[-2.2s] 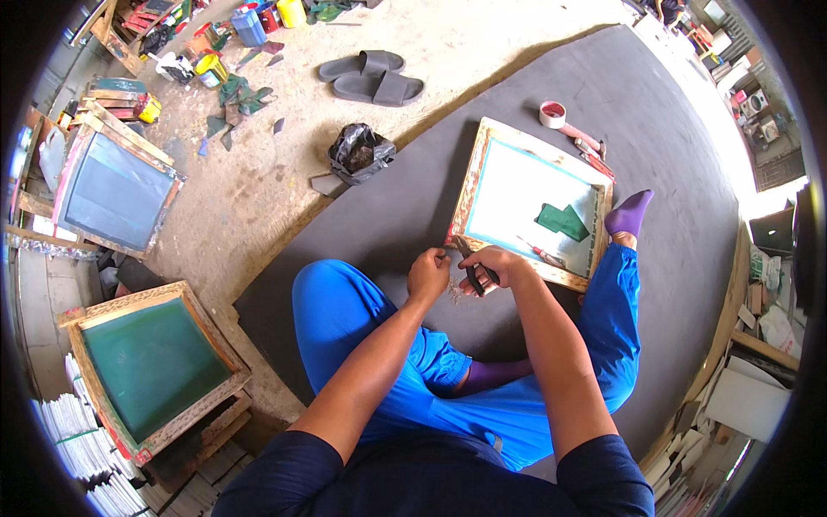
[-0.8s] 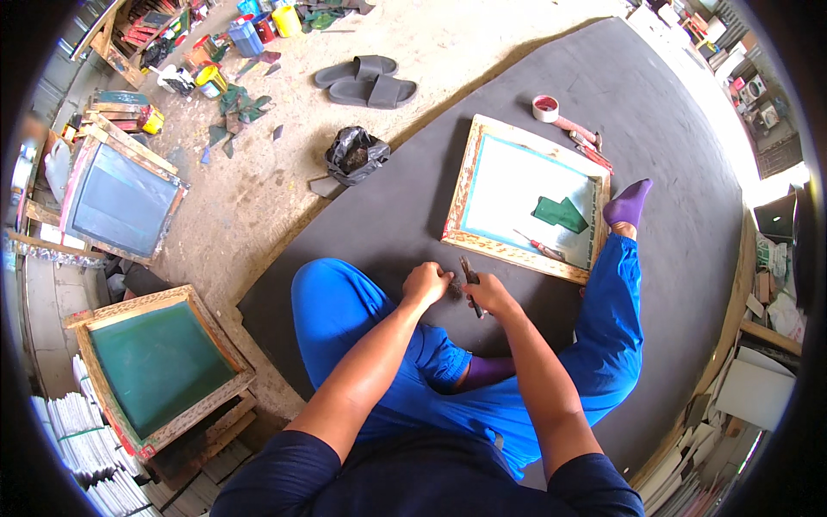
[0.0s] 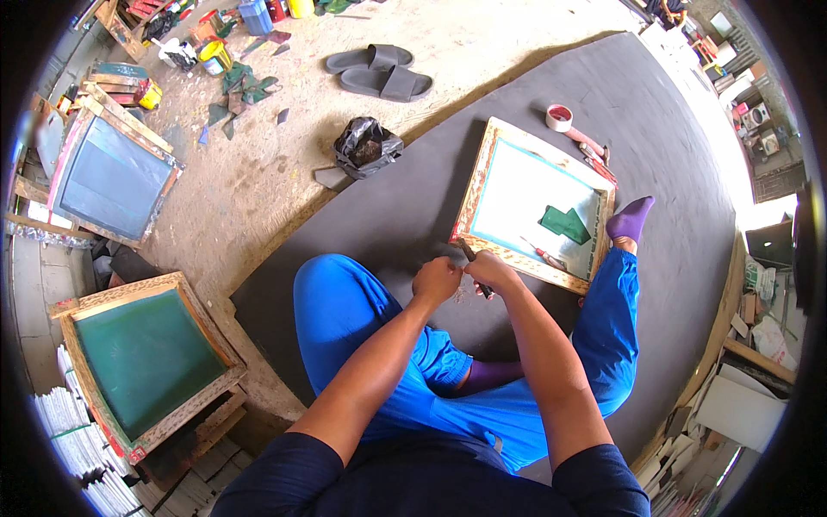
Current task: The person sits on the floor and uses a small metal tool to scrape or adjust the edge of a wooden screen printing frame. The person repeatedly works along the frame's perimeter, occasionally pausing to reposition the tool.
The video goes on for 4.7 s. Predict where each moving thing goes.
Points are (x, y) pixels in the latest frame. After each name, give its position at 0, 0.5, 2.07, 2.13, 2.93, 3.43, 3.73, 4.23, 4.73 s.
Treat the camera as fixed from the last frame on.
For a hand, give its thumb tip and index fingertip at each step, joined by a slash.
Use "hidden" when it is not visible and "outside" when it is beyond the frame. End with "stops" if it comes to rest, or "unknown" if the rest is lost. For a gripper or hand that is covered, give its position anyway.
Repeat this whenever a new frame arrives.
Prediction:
black-handled pliers: (476, 266) (467, 260) (526, 304) stops
small pile of rusty staples: (460, 295) (460, 295) (460, 295) (460, 295) (460, 295) (461, 279) stops
left hand: (462, 268)/(450, 270) (455, 262)/(447, 266) (441, 315)/(434, 268) (441, 323)/(442, 276) (431, 322)/(415, 273) (419, 298)/(413, 260) (417, 298)/(417, 262) (426, 311)/(438, 274) (428, 303)/(436, 267)
right hand: (464, 268)/(473, 278) (463, 268)/(469, 271) (454, 288)/(472, 263) (449, 297)/(458, 269) (441, 330)/(455, 294) (427, 321)/(427, 287) (427, 305)/(433, 271) (446, 323)/(447, 290) (446, 315)/(449, 283)

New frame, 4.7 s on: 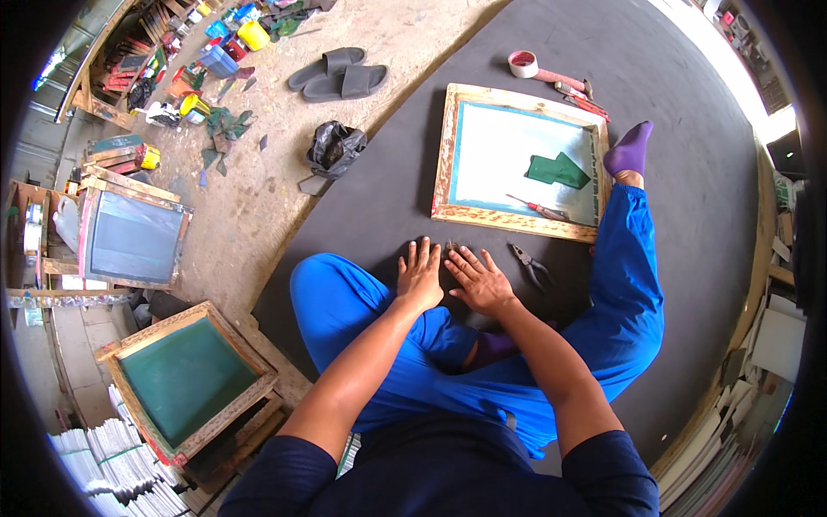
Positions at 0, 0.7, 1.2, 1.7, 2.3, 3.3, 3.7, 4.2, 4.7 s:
small pile of rusty staples: (450, 247) (451, 250) (452, 251) (450, 249) (459, 248) (369, 153) (353, 148) hidden hidden
left hand: (433, 282)/(435, 245) (436, 283)/(435, 246) (440, 279)/(435, 241) (447, 279)/(443, 244) (453, 280)/(447, 243) (380, 200)/(358, 170) (385, 195)/(360, 169) (383, 199)/(360, 174) (452, 279)/(442, 238)
right hand: (453, 291)/(450, 259) (446, 258)/(459, 233) (451, 252)/(458, 236) (451, 249)/(454, 243) (463, 244)/(464, 244) (363, 145)/(362, 154) (348, 146)/(355, 145) (368, 157)/(353, 144) (459, 259)/(457, 232)

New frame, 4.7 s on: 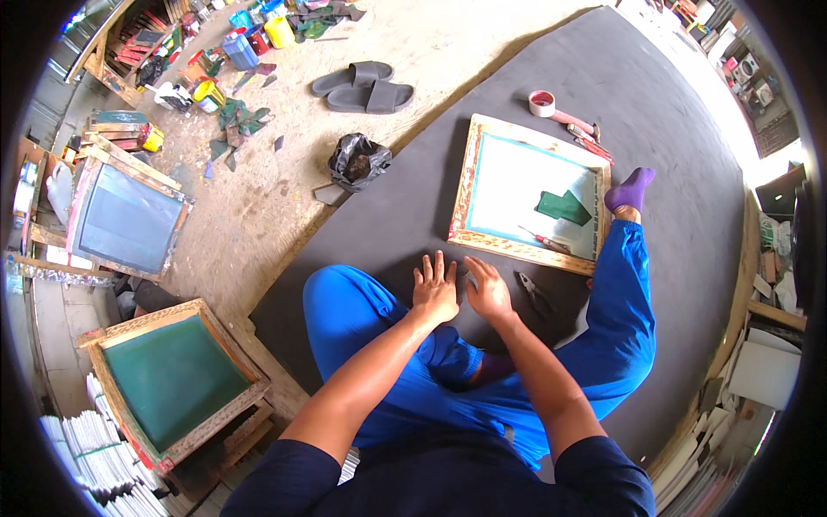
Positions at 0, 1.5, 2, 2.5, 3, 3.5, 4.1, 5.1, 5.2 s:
left hand: (457, 301)/(451, 261) (450, 298)/(447, 258) (450, 298)/(448, 259) (447, 298)/(447, 260) (457, 288)/(444, 251) (393, 201)/(364, 171) (396, 201)/(368, 177) (458, 293)/(450, 259) (455, 293)/(448, 257)
right hand: (467, 282)/(468, 256) (459, 276)/(465, 265) (461, 272)/(465, 266) (460, 267)/(465, 267) (479, 258)/(484, 265) (409, 187)/(411, 196) (373, 161)/(370, 160) (469, 277)/(477, 252) (467, 279)/(473, 255)

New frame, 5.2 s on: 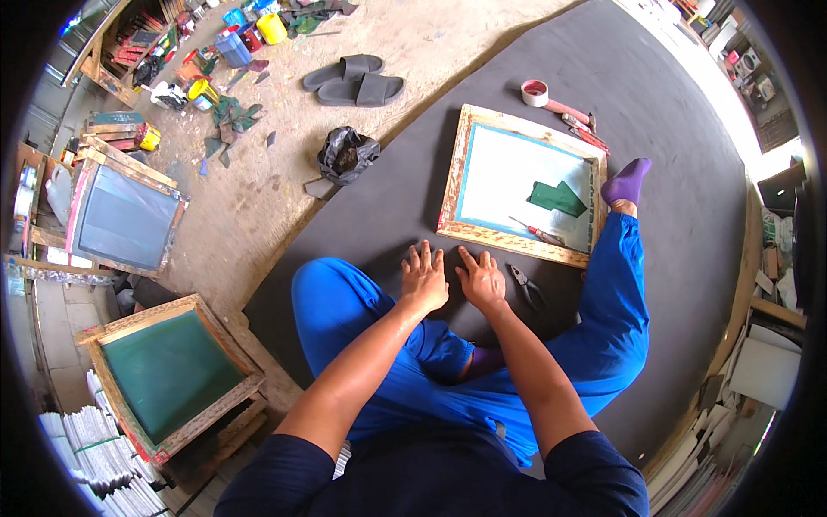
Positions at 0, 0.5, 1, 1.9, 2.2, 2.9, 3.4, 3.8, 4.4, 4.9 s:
black-handled pliers: (526, 284) (526, 284) (526, 284) (526, 284) (526, 284) (526, 284) (526, 284) (526, 284) (509, 277) (495, 271)
wooden printing frame with white mesh: (525, 185) (525, 185) (525, 185) (525, 185) (525, 185) (527, 184) (533, 190) (522, 192) (519, 197) (517, 202)
left hand: (445, 285)/(438, 249) (433, 284)/(435, 250) (439, 289)/(438, 254) (419, 229)/(407, 210) (342, 169)/(349, 167) (442, 218)/(434, 208) (447, 231)/(429, 209) (442, 217)/(427, 202) (435, 212)/(421, 193) (430, 219)/(418, 202)
right hand: (458, 271)/(463, 247) (446, 268)/(457, 254) (452, 262)/(457, 264) (419, 228)/(429, 223) (356, 156)/(362, 149) (457, 229)/(463, 214) (500, 254)/(512, 235) (491, 253)/(501, 238) (501, 289)/(513, 288) (501, 287)/(501, 266)

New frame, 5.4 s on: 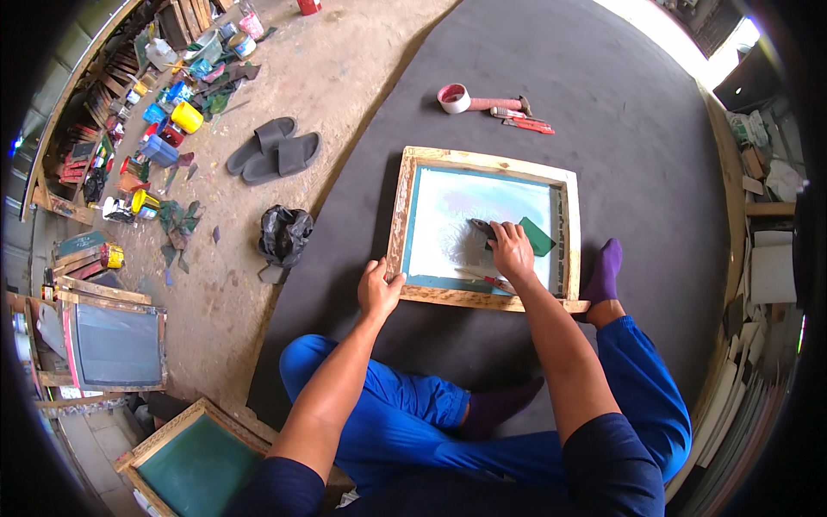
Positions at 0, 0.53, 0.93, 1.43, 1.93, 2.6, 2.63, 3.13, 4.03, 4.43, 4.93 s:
wooden printing frame with white mesh: (485, 229) (478, 226) (477, 228) (476, 227) (475, 226) (472, 224) stops
small red-handled screwdriver: (488, 280) (481, 278) (406, 280) (390, 290) (382, 283) (383, 280) (384, 281) (397, 280) (375, 269) (373, 269) (382, 275)
left hand: (402, 274)/(386, 259) (392, 285)/(381, 278) (392, 281)/(394, 280) (392, 279)/(393, 280) (394, 277)/(393, 278) (394, 277)/(392, 276) (394, 278)/(392, 276) (392, 278)/(385, 273) (403, 287)/(387, 280) stops
right hand: (490, 241)/(493, 221) (500, 283)/(509, 273) (442, 282)/(444, 273) (425, 293)/(423, 284) (420, 290)/(419, 279) (417, 291)/(415, 283) (416, 292)/(415, 284) (427, 286)/(434, 284) (416, 288)/(413, 278) stops

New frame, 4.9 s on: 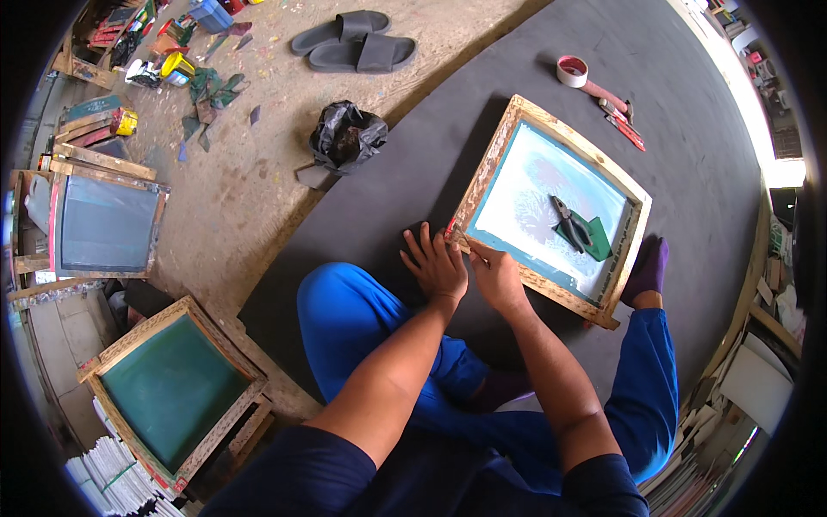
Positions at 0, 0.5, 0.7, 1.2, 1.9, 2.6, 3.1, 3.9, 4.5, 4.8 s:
small red-handled screwdriver: (470, 248) (468, 246) (465, 242) (474, 239) (476, 241) (475, 235) (472, 229) (478, 232) (471, 233) (472, 238)
right hand: (473, 256)/(469, 242) (473, 254)/(470, 241) (469, 247)/(469, 229) (483, 252)/(482, 240) (480, 250)/(475, 233) (483, 250)/(481, 240) (478, 252)/(479, 233) (487, 240)/(482, 235) (478, 256)/(478, 241) (479, 251)/(477, 239)

